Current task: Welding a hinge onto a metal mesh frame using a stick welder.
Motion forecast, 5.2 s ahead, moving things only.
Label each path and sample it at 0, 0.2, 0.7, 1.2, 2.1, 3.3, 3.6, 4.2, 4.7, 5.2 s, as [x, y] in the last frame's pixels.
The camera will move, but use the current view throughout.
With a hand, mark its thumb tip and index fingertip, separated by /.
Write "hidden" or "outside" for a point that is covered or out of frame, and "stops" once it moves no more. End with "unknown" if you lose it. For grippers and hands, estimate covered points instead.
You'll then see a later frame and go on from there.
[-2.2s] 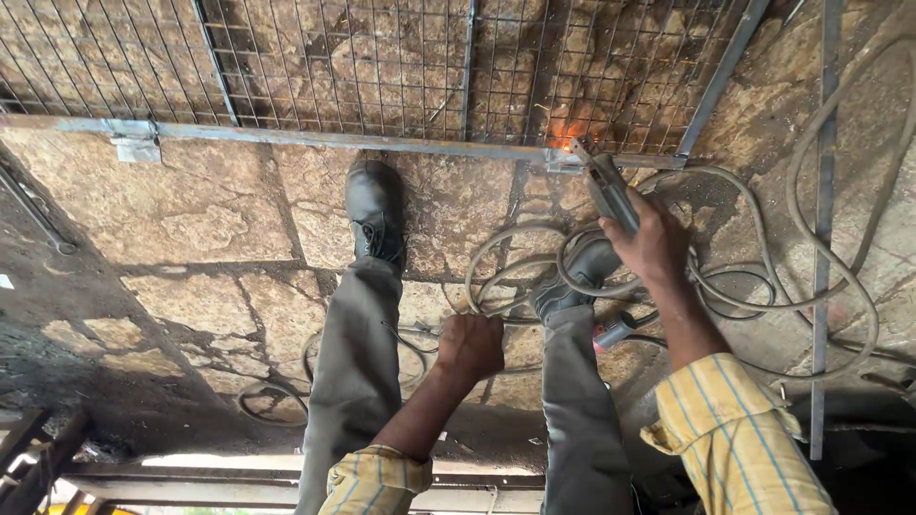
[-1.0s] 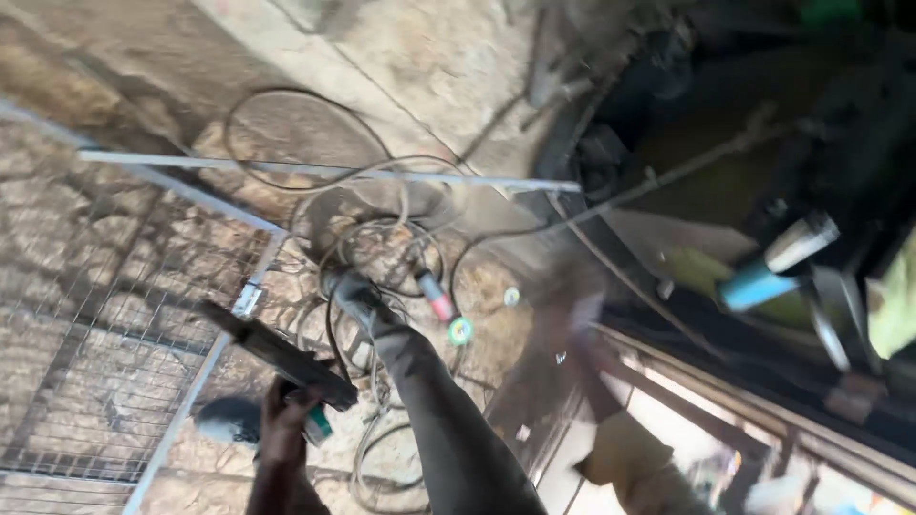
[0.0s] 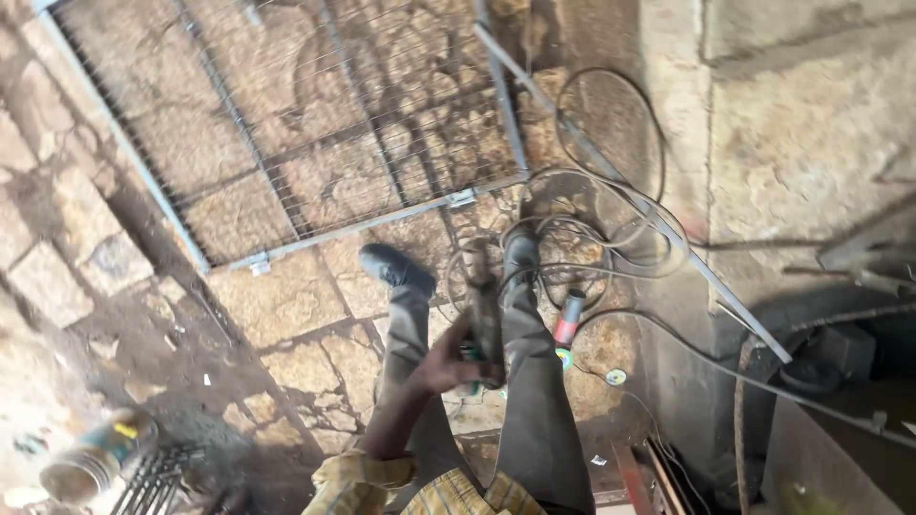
welding electrode holder with cable: [485, 315] [532, 324] [497, 303] [484, 314] [488, 324] [421, 273] [425, 308] [500, 241] [497, 195] [508, 192]
welding electrode rod: hidden [723, 319] [526, 329] [367, 337] [318, 340] [270, 126] [313, 139] [400, 211] [436, 204] [454, 196]
small green and silver tape measure: [471, 369] [502, 371] hidden hidden hidden [311, 475] [361, 480] [417, 439] [473, 354] [455, 329]
left hand: [496, 368]/[488, 315] [524, 394]/[520, 331] [509, 369]/[481, 338] [373, 332]/[371, 323] [345, 337]/[357, 309] [279, 451]/[299, 439] [345, 459]/[352, 454] [431, 446]/[409, 419] [480, 357]/[456, 342] [468, 327]/[446, 317]

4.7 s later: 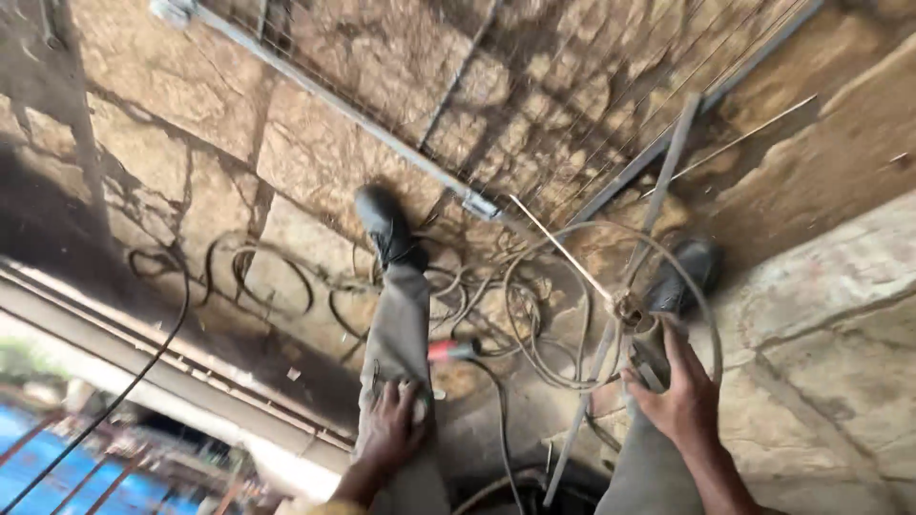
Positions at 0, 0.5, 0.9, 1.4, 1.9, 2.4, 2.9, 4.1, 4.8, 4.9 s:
welding electrode holder with cable: [644, 343] [632, 317] [630, 318] [637, 326] [641, 335] [655, 332] [654, 344] [627, 351] stops
welding electrode rod: [563, 248] [570, 235] [574, 238] [577, 242] [572, 251] [577, 239] [582, 252] [565, 256] stops
small green and silver tape measure: [417, 409] [425, 367] [426, 369] [435, 359] [467, 266] [453, 225] [439, 217] [445, 225] stops
left hand: [421, 417]/[411, 377] [440, 377]/[427, 345] [440, 379]/[428, 345] [449, 365]/[436, 333] [485, 269]/[469, 243] [468, 224]/[442, 196] [452, 218]/[431, 194] [457, 228]/[440, 198] stops
right hand: [626, 370]/[666, 311] [608, 340]/[648, 296] [605, 340]/[646, 296] [611, 346]/[650, 300] [614, 354]/[649, 311] [627, 354]/[658, 313] [627, 362]/[663, 316] [597, 362]/[635, 324] [599, 368]/[638, 332] [599, 367]/[638, 331]

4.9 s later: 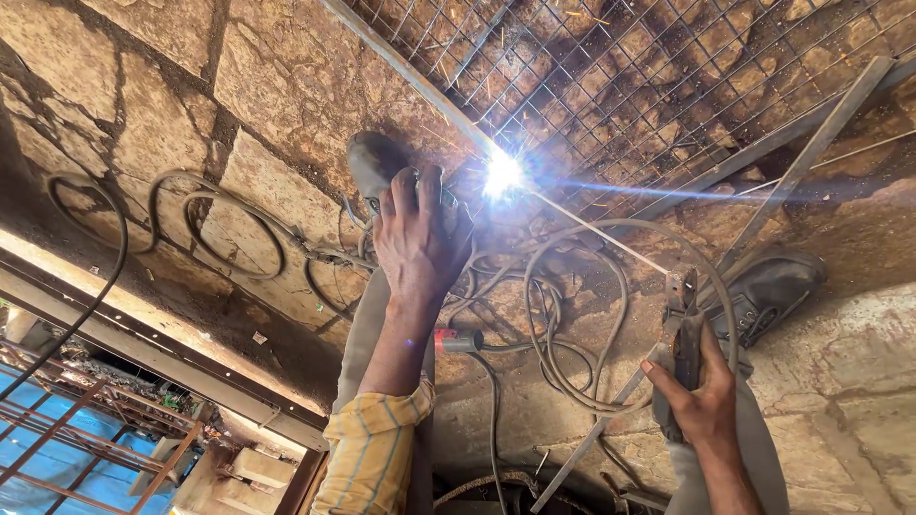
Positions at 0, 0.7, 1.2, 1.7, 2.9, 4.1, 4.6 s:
welding electrode holder with cable: [681, 348] [679, 346] [674, 343] [704, 350] [696, 351] [707, 351] [699, 345]
small green and silver tape measure: [445, 209] [447, 211] [451, 215] [452, 219] [457, 223] stops
left hand: [461, 209]/[434, 166] [464, 214]/[435, 170] [464, 219]/[439, 174] [463, 219]/[441, 175] [466, 223]/[446, 179] [470, 230]/[446, 184] [467, 231]/[447, 185]
right hand: [647, 365]/[689, 313] [646, 365]/[680, 314] [641, 368]/[685, 310] [667, 378]/[714, 317] [662, 374]/[712, 317] [666, 370]/[715, 308] [661, 369]/[709, 307]

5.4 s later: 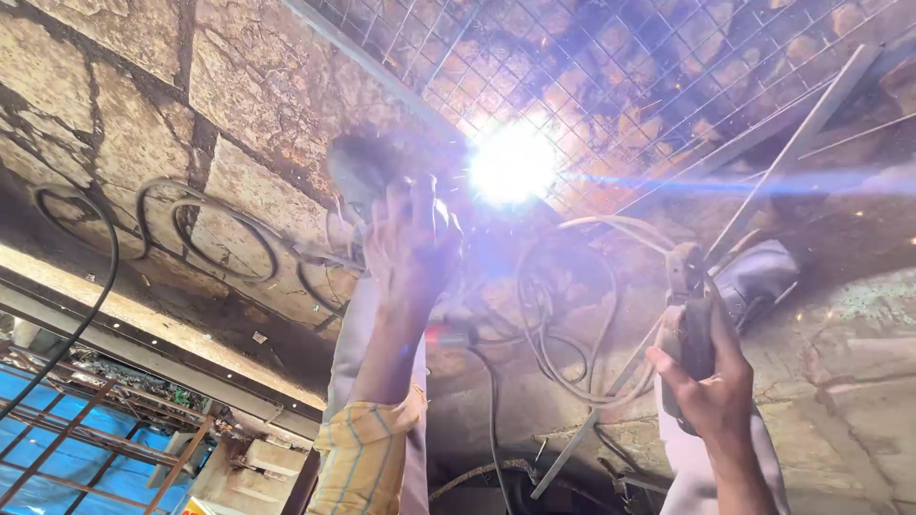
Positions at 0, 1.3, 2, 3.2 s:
welding electrode holder with cable: [691, 326] [694, 331] [696, 336] [769, 340]
welding electrode rod: [601, 216] [598, 213] [606, 224] [678, 171]
small green and silver tape measure: [439, 216] [438, 222] [443, 224] [443, 235]
right hand: [652, 351]/[703, 288] [655, 352]/[703, 289] [658, 357]/[706, 293] [751, 369]/[769, 343]

